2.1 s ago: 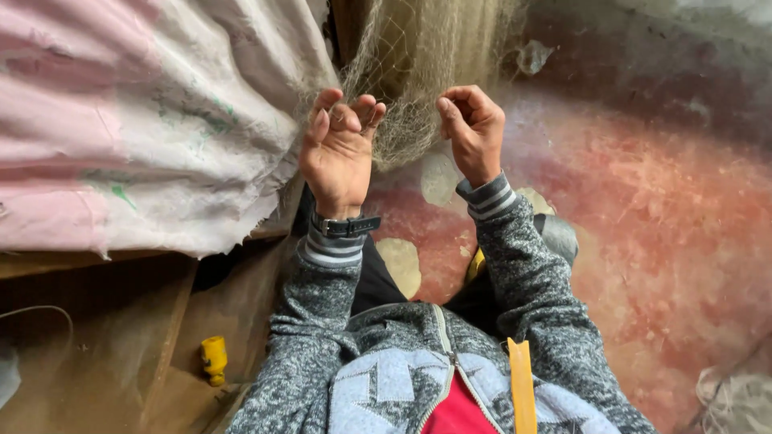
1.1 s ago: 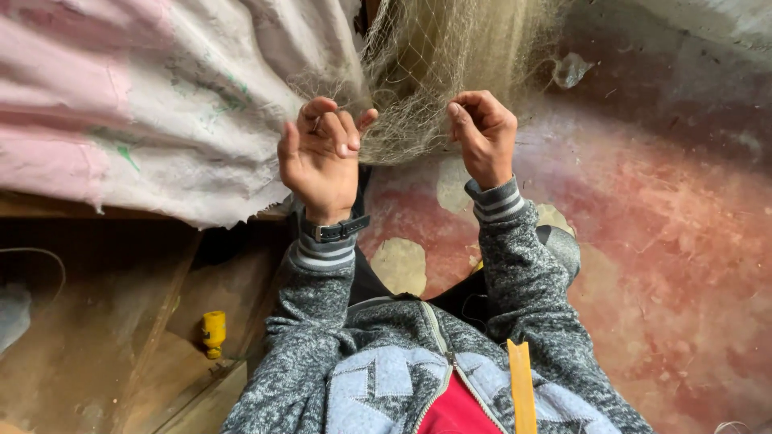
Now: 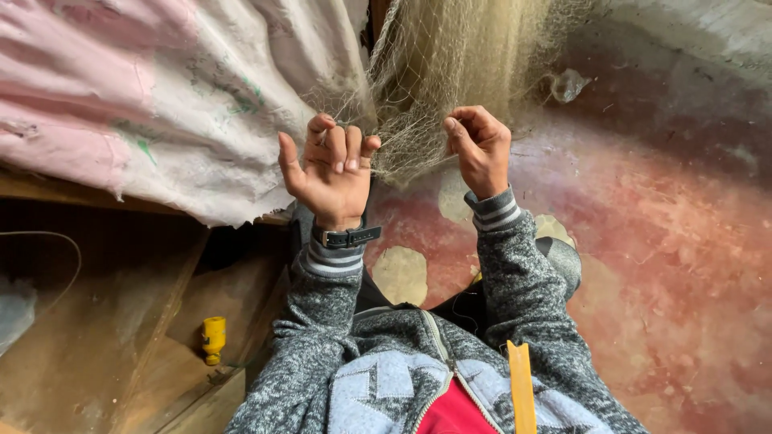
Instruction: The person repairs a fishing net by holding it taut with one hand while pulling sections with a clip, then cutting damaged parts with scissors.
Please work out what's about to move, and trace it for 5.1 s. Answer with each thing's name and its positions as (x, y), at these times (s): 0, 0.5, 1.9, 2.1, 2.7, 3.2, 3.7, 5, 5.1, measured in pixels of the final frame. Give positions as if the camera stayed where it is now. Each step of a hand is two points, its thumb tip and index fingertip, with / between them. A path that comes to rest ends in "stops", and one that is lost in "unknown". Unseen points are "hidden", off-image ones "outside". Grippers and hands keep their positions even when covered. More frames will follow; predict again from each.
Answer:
pale beige fishing net: (440, 78) (430, 79) (461, 66) (467, 69) (448, 70) (457, 87) (456, 77) stops
orange plastic netting needle: (522, 388) (522, 388) (417, 138) (414, 144) (493, 98) (602, 78) (525, 85) (603, 72) (505, 106)
left hand: (281, 137)/(329, 123) (297, 142)/(338, 138) (415, 133)/(412, 129) (412, 131)/(413, 139) (472, 181)/(468, 144) (398, 159)/(407, 164) (456, 172)/(460, 170) (393, 134)/(405, 149) (399, 137)/(408, 150)
right hand: (448, 119)/(447, 120) (625, 201)/(598, 234) (417, 148)/(426, 171) (419, 153)/(420, 174) (494, 92)/(470, 105) (616, 80)/(579, 80) (532, 85)/(504, 88) (590, 99)/(585, 94) (501, 115)/(487, 107)

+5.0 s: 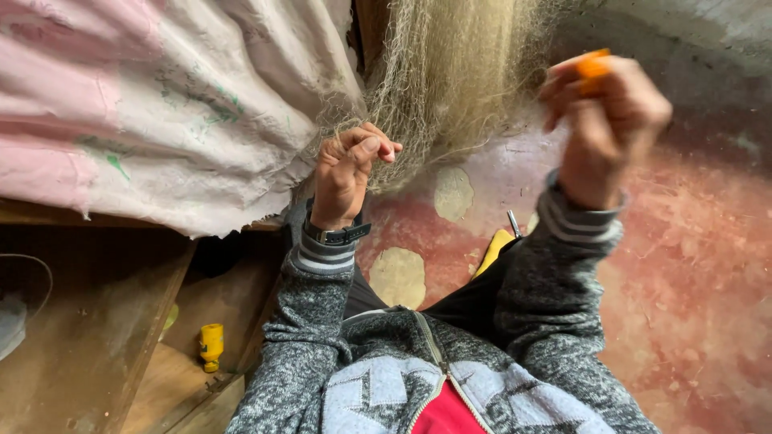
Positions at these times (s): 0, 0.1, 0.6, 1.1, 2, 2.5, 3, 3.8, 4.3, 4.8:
pale beige fishing net: (440, 82) (438, 77) (443, 76) (440, 72) (433, 73) (434, 76) (428, 79) (422, 82) stops
orange plastic netting needle: (591, 69) (492, 106) (418, 149) (426, 140) (421, 136) (412, 131) (428, 134) (412, 128) (401, 136) (406, 128)
left hand: (374, 141)/(387, 155) (381, 143)/(391, 156) (391, 148)/(391, 166) (387, 142)/(393, 161) (368, 133)/(380, 152) (302, 142)/(321, 142) (318, 135)/(319, 135) (342, 130)/(333, 125) (349, 122)/(344, 116) (338, 132)/(327, 122)
right hand: (575, 98)/(568, 93) (483, 118)/(467, 110) (395, 149)/(391, 146) (402, 142)/(388, 128) (399, 137)/(396, 137) (390, 137)/(392, 144) (402, 144)/(403, 140) (391, 125)/(393, 127) (380, 132)/(378, 129) (385, 123)/(382, 121)

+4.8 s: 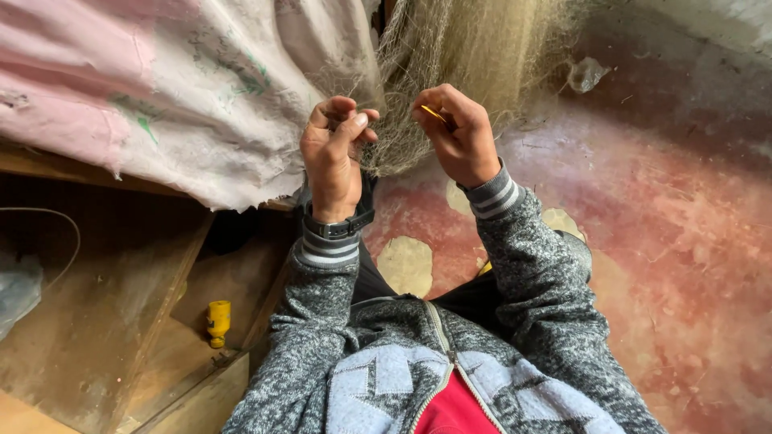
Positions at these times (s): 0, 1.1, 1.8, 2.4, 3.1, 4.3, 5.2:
pale beige fishing net: (452, 66) (452, 66) (454, 45) (478, 32) (490, 23) (503, 35) (499, 69)
orange plastic netting needle: (434, 115) (427, 122) (475, 92) (431, 109) (416, 125) hidden (472, 170)
left hand: (364, 115)/(354, 104) (383, 132)/(376, 107) (358, 116)/(365, 111) (356, 119)/(363, 118) (359, 115)/(364, 114) (396, 109)/(404, 102) (410, 139)/(416, 135)
right hand: (413, 108)/(410, 106) (405, 119)/(399, 122) (473, 106)/(467, 85) (439, 114)/(424, 107) (412, 128)/(403, 124) (409, 275)/(384, 284) (479, 177)/(488, 154)

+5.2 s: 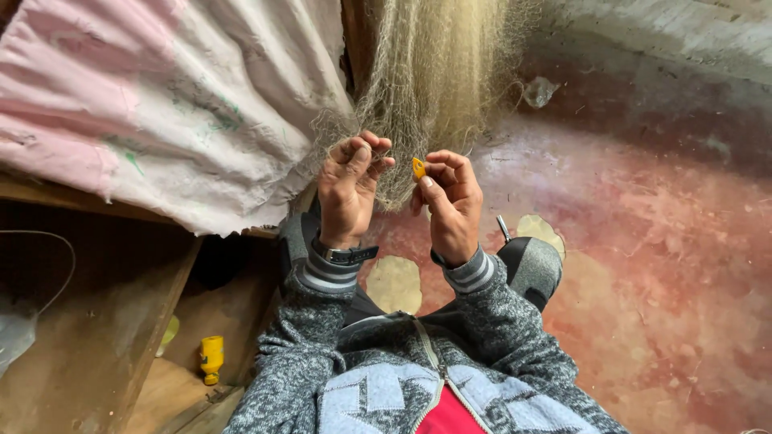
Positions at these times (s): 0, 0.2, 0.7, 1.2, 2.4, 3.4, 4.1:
pale beige fishing net: (428, 84) (410, 89) (367, 93) (365, 92) (371, 98) (369, 106) (372, 106)
orange plastic netting needle: (420, 171) (406, 169) (475, 205) (375, 166) (345, 181) (350, 201) hidden
left hand: (364, 151)/(367, 146) (359, 152)/(360, 150) (324, 145)/(324, 146) (319, 147)/(320, 148) (323, 142)/(322, 139) (303, 139)/(314, 152) (302, 156)/(310, 164)
right hand: (426, 177)/(431, 156) (404, 176)/(396, 166) (463, 213)/(460, 210) (347, 171)/(337, 167) (306, 177)/(295, 178) (328, 203)/(304, 191) (325, 228)/(316, 215)

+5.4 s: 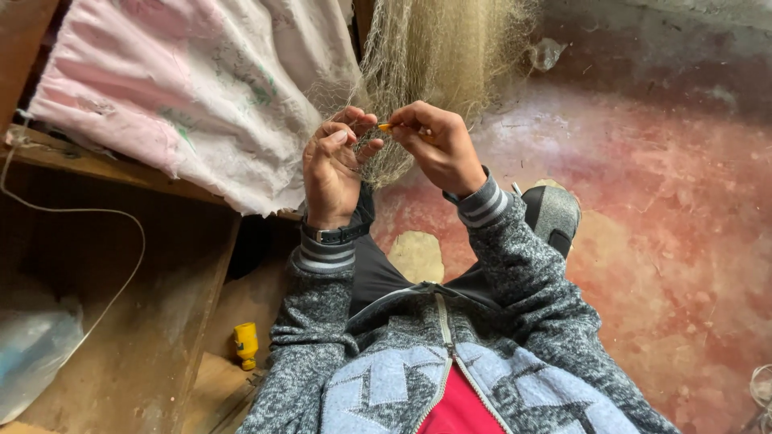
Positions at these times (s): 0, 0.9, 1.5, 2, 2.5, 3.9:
pale beige fishing net: (428, 66) (436, 64) (426, 71) (423, 74) (425, 77) (411, 59)
orange plastic netting needle: (388, 127) (419, 131) (441, 134) (464, 175) (495, 140) (449, 114)
left hand: (342, 134)/(350, 141) (363, 135)/(369, 138) (339, 126)/(352, 133) (350, 132)/(347, 127) (374, 137)/(362, 121) (338, 93)/(334, 87)
right hand: (392, 129)/(387, 123) (377, 141)/(373, 139) (430, 138)/(428, 130) (441, 177)/(428, 182) (463, 154)/(455, 148) (429, 111)/(428, 120)

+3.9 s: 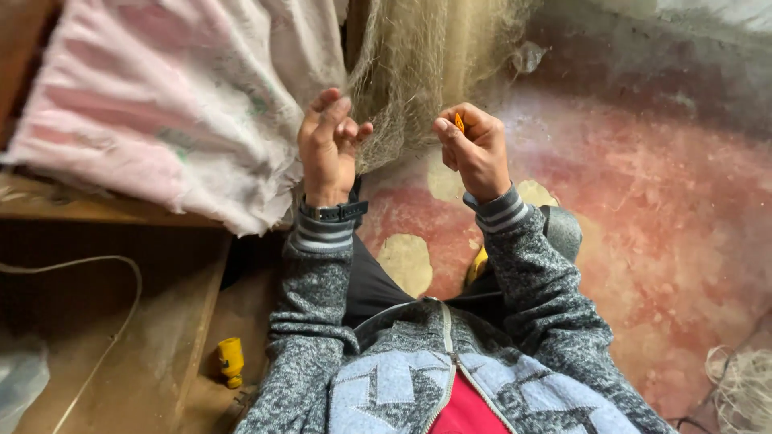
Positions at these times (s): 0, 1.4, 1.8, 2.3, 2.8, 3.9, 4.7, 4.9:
pale beige fishing net: (422, 66) (473, 39) (472, 40) (489, 34) (482, 31) (485, 42) stops
orange plastic netting needle: (460, 124) (528, 94) (495, 90) (459, 87) (466, 88) hidden hidden (457, 150)
left hand: (344, 100)/(338, 93) (393, 112)/(398, 119) (402, 117)/(405, 128) (424, 127)/(426, 141) (420, 129)/(420, 144) (401, 113)/(413, 138) (440, 130)/(431, 142) (425, 123)/(420, 137)
right hand: (439, 121)/(437, 129) (538, 74)/(533, 65) (504, 93)/(492, 92) (466, 84)/(460, 84) (475, 92)/(477, 61) (426, 217)/(405, 223) (411, 268)/(393, 263) (477, 164)/(459, 146)

